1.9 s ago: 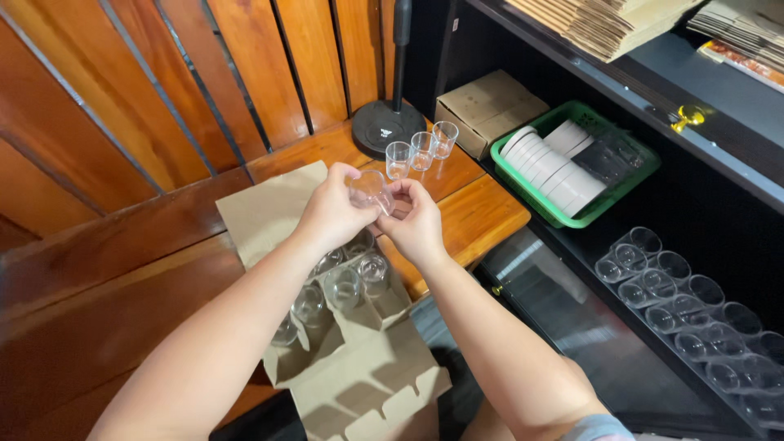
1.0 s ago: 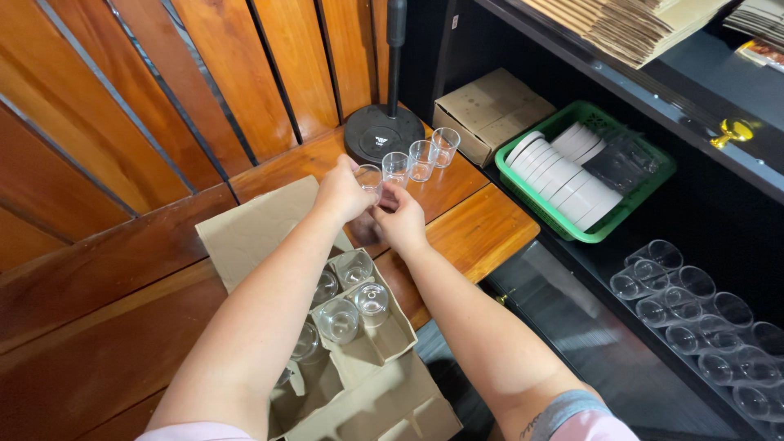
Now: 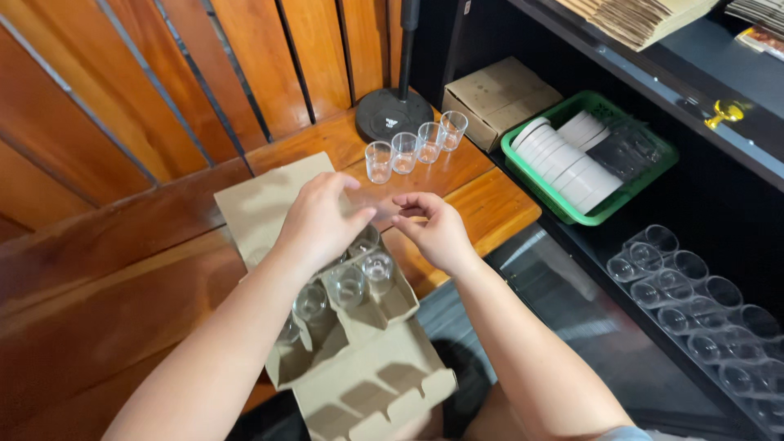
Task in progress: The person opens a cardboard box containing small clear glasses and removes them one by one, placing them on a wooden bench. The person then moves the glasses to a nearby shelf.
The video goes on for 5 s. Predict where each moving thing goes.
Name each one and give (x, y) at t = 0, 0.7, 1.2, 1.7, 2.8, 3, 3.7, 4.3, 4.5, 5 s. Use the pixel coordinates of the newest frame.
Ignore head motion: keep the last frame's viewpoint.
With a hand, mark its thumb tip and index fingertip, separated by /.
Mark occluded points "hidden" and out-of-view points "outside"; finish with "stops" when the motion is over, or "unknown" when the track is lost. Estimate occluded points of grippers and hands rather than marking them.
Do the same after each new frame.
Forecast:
small clear glass: (377, 271) (378, 264) (377, 262) (377, 261) (378, 263) (380, 262) (456, 210) (483, 187) (482, 174) (477, 151)
left hand: (370, 221)/(357, 195) (373, 291)/(364, 263) (376, 290)/(362, 264) (377, 290)/(362, 264) (376, 287)/(363, 265) (366, 277)/(363, 260) (448, 217)/(441, 230) (493, 199)/(468, 184) (486, 193)/(472, 170) (493, 171)/(474, 155)
right hand: (396, 228)/(400, 208) (384, 292)/(383, 255) (384, 293)/(384, 253) (382, 292)/(383, 253) (379, 292)/(385, 256) (375, 293)/(386, 255) (448, 240)/(485, 206) (472, 217)/(500, 190) (470, 202)/(494, 178) (462, 174)/(485, 151)

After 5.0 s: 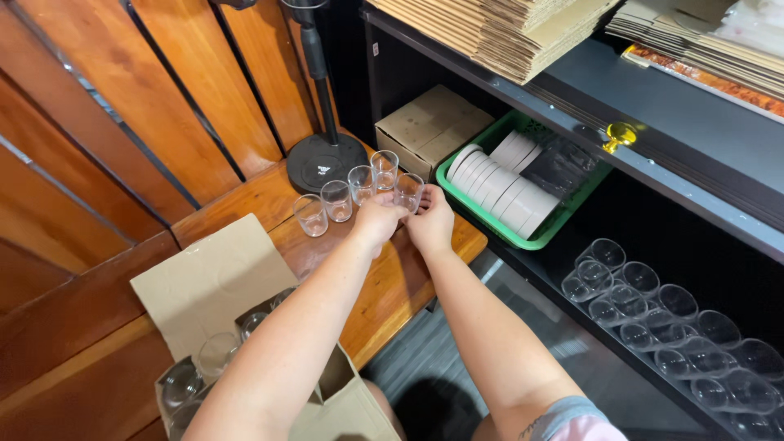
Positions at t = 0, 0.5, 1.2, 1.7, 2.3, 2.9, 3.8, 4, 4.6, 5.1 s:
left hand: (426, 212)/(408, 196) (426, 207)/(403, 186) (367, 273)/(368, 249) (277, 389)/(265, 356) (288, 387)/(268, 352) (288, 386)/(266, 352) (286, 386)/(264, 353) stops
right hand: (397, 219)/(417, 191) (396, 199)/(417, 178) (383, 255)/(390, 242) (300, 392)/(293, 347) stops

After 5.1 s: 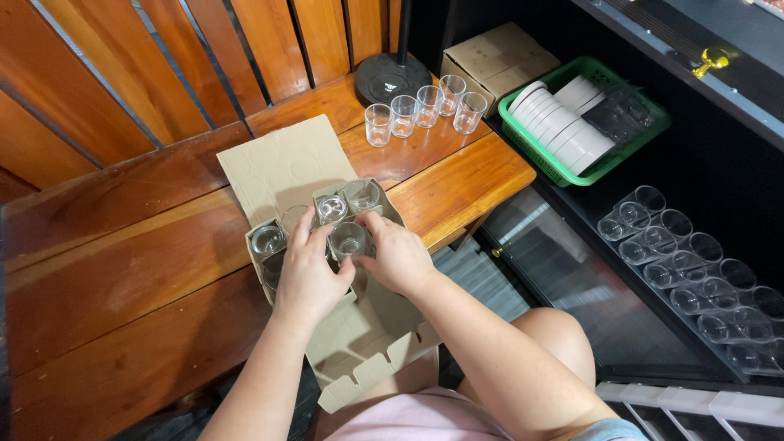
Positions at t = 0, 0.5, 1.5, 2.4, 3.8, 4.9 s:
small clear glass: (348, 241) (352, 241) (448, 139) (450, 117) (447, 123) (447, 123)
left hand: (349, 268)/(332, 236) (350, 271)/(336, 240) (459, 159)/(442, 141) (458, 140)/(444, 126) (313, 272)/(304, 242) (315, 276)/(300, 250)
right hand: (358, 270)/(359, 230) (357, 273)/(363, 232) (440, 159)/(464, 137) (441, 132)/(464, 120) (338, 273)/(332, 239) (328, 277)/(324, 240)

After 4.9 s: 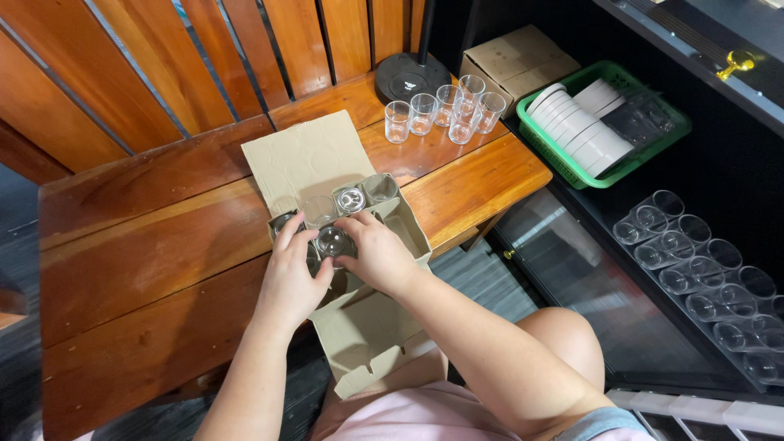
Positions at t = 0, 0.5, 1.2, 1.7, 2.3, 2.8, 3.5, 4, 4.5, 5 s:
small clear glass: (334, 241) (334, 240) (355, 200) (391, 184) (435, 153) (442, 136) stops
left hand: (329, 267)/(316, 242) (329, 266)/(317, 240) (343, 217)/(358, 204) (398, 205)/(379, 190) (440, 169)/(427, 147) (454, 146)/(447, 138) (454, 148)/(446, 139) (331, 190)/(327, 171) (299, 297)/(278, 262) (303, 293)/(282, 262)
right hand: (342, 270)/(339, 233) (338, 270)/(337, 233) (347, 236)/(369, 189) (388, 220)/(411, 175) (428, 179)/(453, 150) (426, 155)/(452, 134) (435, 149)/(460, 139) (415, 159)/(428, 145) (320, 293)/(311, 252) (317, 289)/(313, 253)

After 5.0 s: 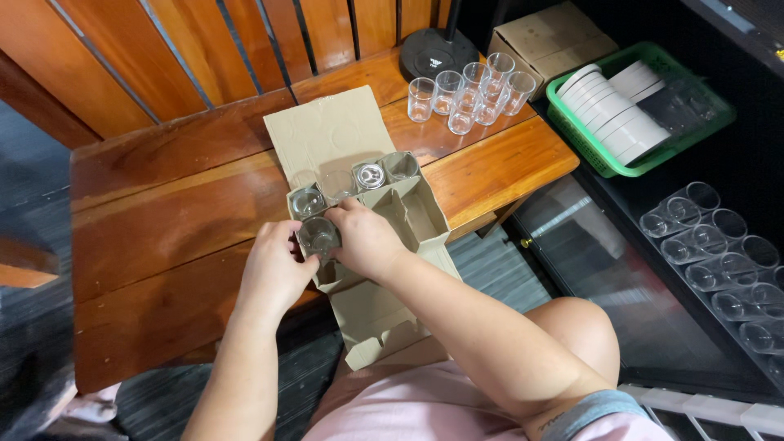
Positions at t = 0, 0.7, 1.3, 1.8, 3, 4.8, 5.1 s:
small clear glass: (317, 238) (321, 229) (386, 143) (443, 105) (442, 112) stops
left hand: (318, 267)/(299, 235) (316, 257)/(297, 224) (391, 178)/(371, 133) (450, 128)/(435, 101) (446, 127)/(433, 119) unknown
right hand: (333, 264)/(330, 228) (326, 262)/(330, 222) (384, 177)/(406, 136) (431, 127)/(459, 111) (431, 127)/(454, 123) (475, 274)/(477, 276) (473, 278)/(476, 274)

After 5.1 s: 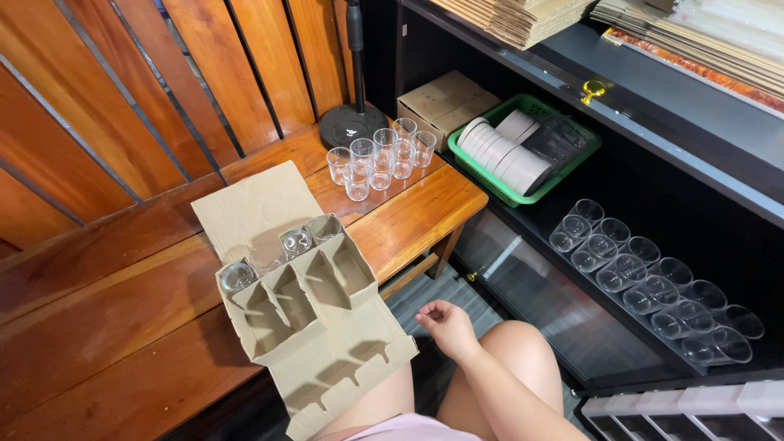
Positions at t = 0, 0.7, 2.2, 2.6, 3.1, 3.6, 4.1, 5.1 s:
small clear glass: (326, 229) (326, 229) (328, 229) (346, 201) (414, 179) (441, 171) (443, 166) (442, 161)
right hand: (419, 324)/(421, 320) (390, 248)/(393, 239) (340, 253)/(335, 218) (351, 230)/(358, 190) (411, 203)/(429, 173) (437, 186)/(456, 168) (435, 175)/(456, 161) (421, 193)/(429, 187)

